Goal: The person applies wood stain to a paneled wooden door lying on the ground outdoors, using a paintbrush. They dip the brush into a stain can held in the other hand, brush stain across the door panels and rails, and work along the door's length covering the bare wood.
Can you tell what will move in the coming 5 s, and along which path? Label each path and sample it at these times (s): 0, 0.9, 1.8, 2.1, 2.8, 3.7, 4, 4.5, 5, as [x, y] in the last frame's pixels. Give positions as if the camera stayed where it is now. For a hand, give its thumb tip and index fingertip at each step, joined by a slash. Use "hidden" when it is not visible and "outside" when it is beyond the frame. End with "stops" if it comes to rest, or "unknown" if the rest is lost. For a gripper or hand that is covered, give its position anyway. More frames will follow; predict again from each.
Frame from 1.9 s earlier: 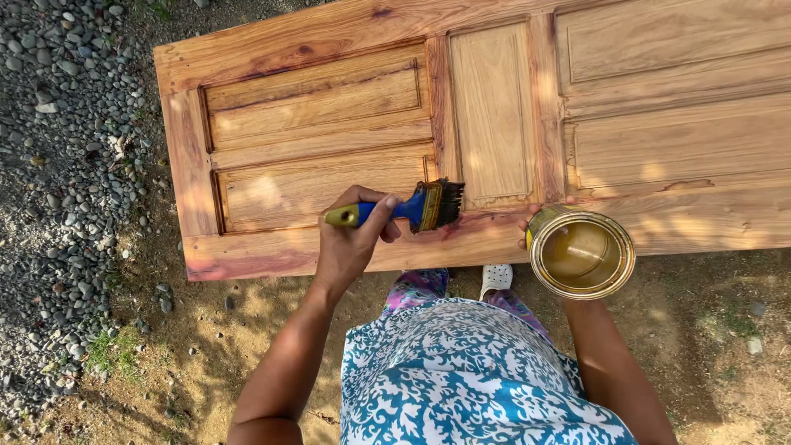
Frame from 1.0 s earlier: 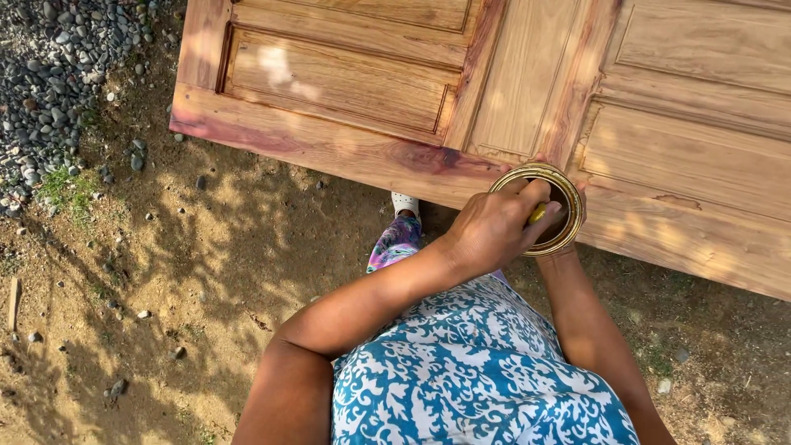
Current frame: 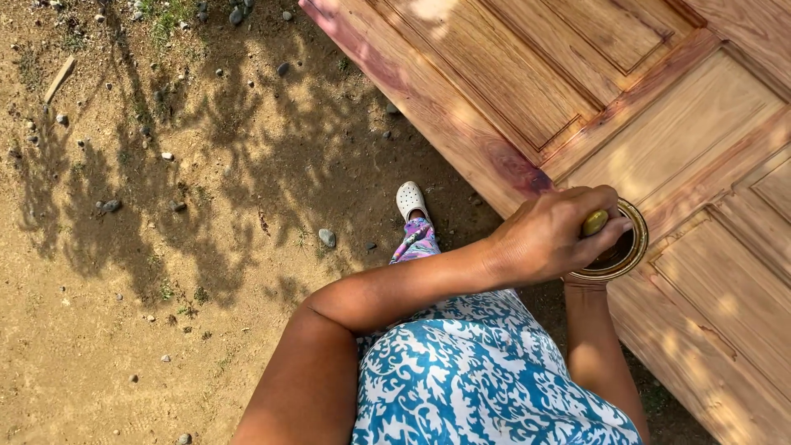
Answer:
blue and yellow paintbrush: [596, 225] [639, 219] [500, 145] [489, 164] [340, 33] [467, 96] outside [468, 120] outside
green and yellow can of wood stain: [602, 239] [619, 240] [640, 264] [670, 312] [571, 296] [539, 265] [535, 238] [526, 206] [531, 244]
left hand: [624, 228]/[606, 217] [683, 215]/[655, 214] [479, 124]/[476, 128] [487, 159]/[485, 156] [340, 34]/[336, 31] [469, 95]/[471, 96] outside [457, 143]/[465, 130] [329, 2]/[326, 2]
right hand: [606, 214]/[588, 206] [665, 201]/[624, 192] [646, 241]/[636, 219] [668, 292]/[662, 268] [577, 281]/[581, 260] [549, 259]/[563, 255] [544, 230]/[558, 225] [536, 201]/[553, 194] [545, 234]/[557, 231]

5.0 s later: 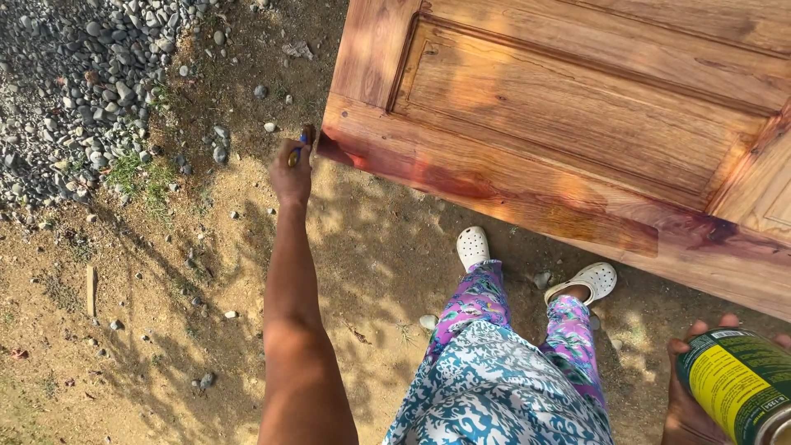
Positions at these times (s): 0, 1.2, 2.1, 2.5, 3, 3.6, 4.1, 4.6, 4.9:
blue and yellow paintbrush: [304, 141] [663, 280] [675, 252] [607, 203] [570, 196] [461, 163] outside [644, 230] outside
green and yellow can of wood stain: [744, 389] outside outside outside outside outside outside outside outside
left hand: [314, 148]/[310, 148] [655, 313]/[673, 300] [669, 279]/[687, 271] [603, 208]/[600, 207] [575, 216]/[577, 210] [465, 160]/[463, 162] outside [651, 242]/[647, 239] outside
right hand: [765, 378]/[767, 356] outside outside outside outside outside outside outside outside

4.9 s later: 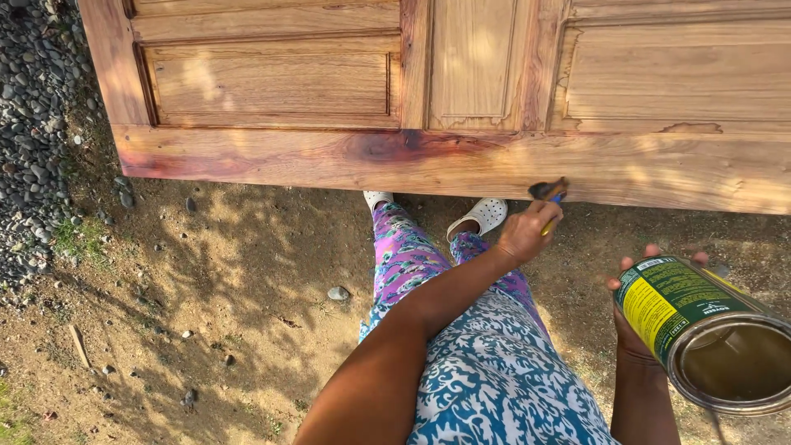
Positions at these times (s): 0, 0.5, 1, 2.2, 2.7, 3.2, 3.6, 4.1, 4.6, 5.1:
blue and yellow paintbrush: [552, 201] [358, 182] [496, 181] [397, 158] [403, 175] [546, 191] [455, 189] [408, 182] [607, 202] [438, 127]
green and yellow can of wood stain: [702, 329] [721, 337] [726, 339] [708, 337] [775, 310] outside outside outside outside [756, 268]
left hand: [552, 218]/[554, 211] [367, 188]/[363, 185] [495, 196]/[495, 190] [402, 159]/[397, 160] [405, 174]/[404, 182] [542, 190]/[547, 196] [450, 198]/[455, 200] [403, 185]/[408, 187] [609, 214]/[606, 205] [438, 128]/[434, 125]
right hand: [704, 302]/[698, 266] [719, 312]/[715, 275] [732, 327]/[720, 278] [703, 332]/[706, 277] [767, 301]/[746, 247] outside/[785, 208] outside/[772, 201] outside/[765, 196] [778, 218]/[758, 195] [746, 240]/[720, 205]

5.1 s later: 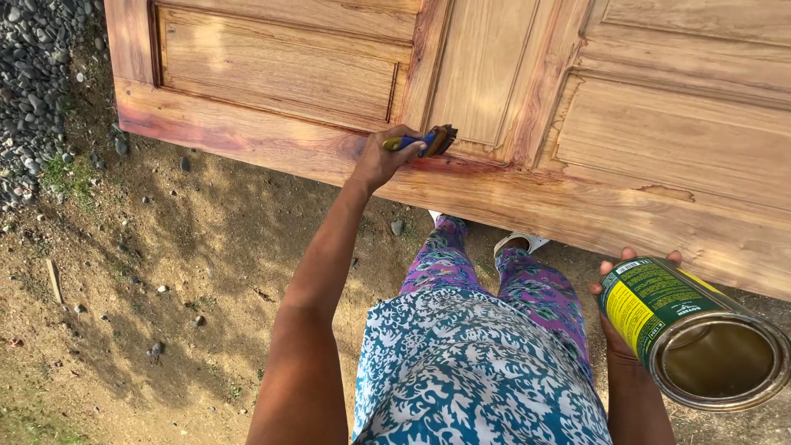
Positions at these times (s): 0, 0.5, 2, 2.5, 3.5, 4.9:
blue and yellow paintbrush: [423, 141] [436, 118] [406, 203] [661, 277] [580, 266] [305, 206]
green and yellow can of wood stain: [692, 330] [684, 349] outside outside [790, 380] [667, 415]
left hand: [421, 142]/[420, 138] [443, 124]/[437, 119] [409, 208]/[404, 210] [656, 283]/[652, 263] [590, 271]/[579, 264] [314, 204]/[307, 198]
right hand: [688, 303]/[672, 265] [683, 331]/[672, 289] outside outside [790, 361]/[759, 320] [679, 376]/[639, 349]

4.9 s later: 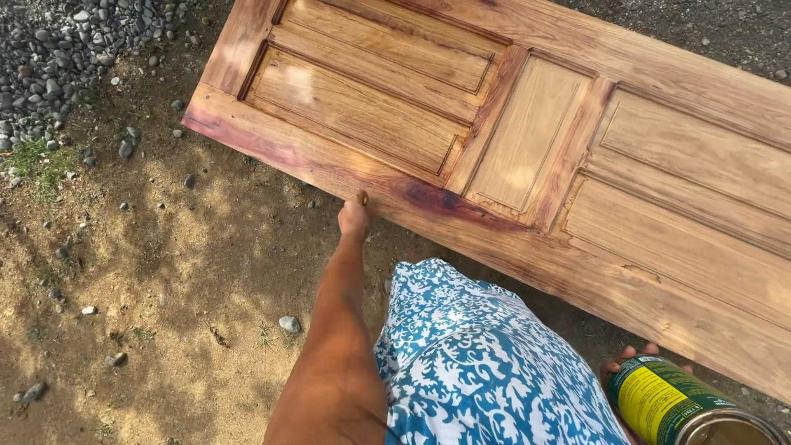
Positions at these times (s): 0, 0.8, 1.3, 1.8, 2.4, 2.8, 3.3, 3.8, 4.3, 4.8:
blue and yellow paintbrush: [362, 199] [444, 183] [626, 243] outside outside [765, 312] [755, 308] [759, 322] [764, 348] [766, 353]
green and yellow can of wood stain: [686, 413] [695, 385] [687, 346] [728, 310] [694, 293] [683, 295] [681, 300] [689, 312] [697, 314] [696, 314]
left hand: [372, 199]/[366, 193] [440, 173]/[442, 181] [605, 200]/[599, 217] outside outside outside/[764, 295] [783, 320]/[755, 302] [786, 329]/[763, 309] [743, 377]/[763, 368] [741, 395]/[789, 389]
right hand: [694, 375]/[661, 352] [699, 365]/[683, 334] [713, 335]/[678, 299] [780, 307]/[738, 267] [725, 278]/[694, 261] [704, 273]/[664, 254] [710, 286]/[676, 260] [708, 298]/[688, 263] [731, 301]/[703, 263] [728, 293]/[705, 258]

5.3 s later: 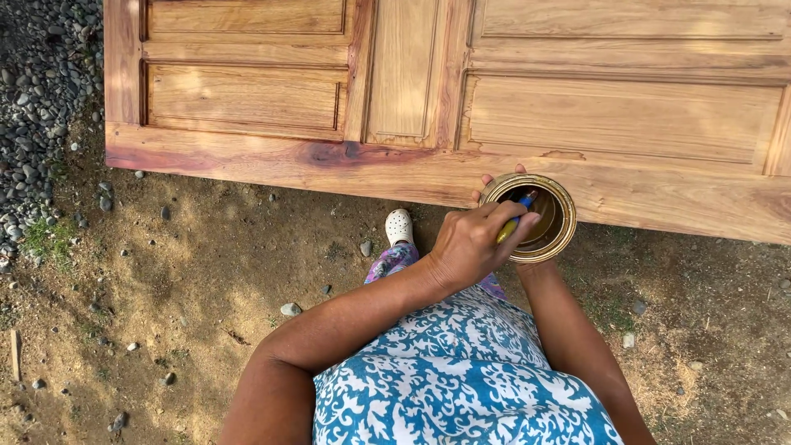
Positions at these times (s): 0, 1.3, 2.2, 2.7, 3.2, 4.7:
blue and yellow paintbrush: [519, 211] [535, 226] [529, 217] [516, 217] [499, 206] [511, 218]
green and yellow can of wood stain: [529, 218] [526, 222] [532, 218] [529, 210] [518, 200] [527, 198]
left hand: [531, 221]/[524, 211] [536, 237]/[541, 230] [544, 235]/[533, 222] [532, 238]/[522, 220] [514, 227]/[498, 210] [522, 247]/[512, 223]
right hand: [541, 190]/[519, 166] [549, 196]/[517, 171] [549, 196]/[527, 170] [538, 190]/[522, 167] [565, 177]/[513, 152] [574, 182]/[539, 169]

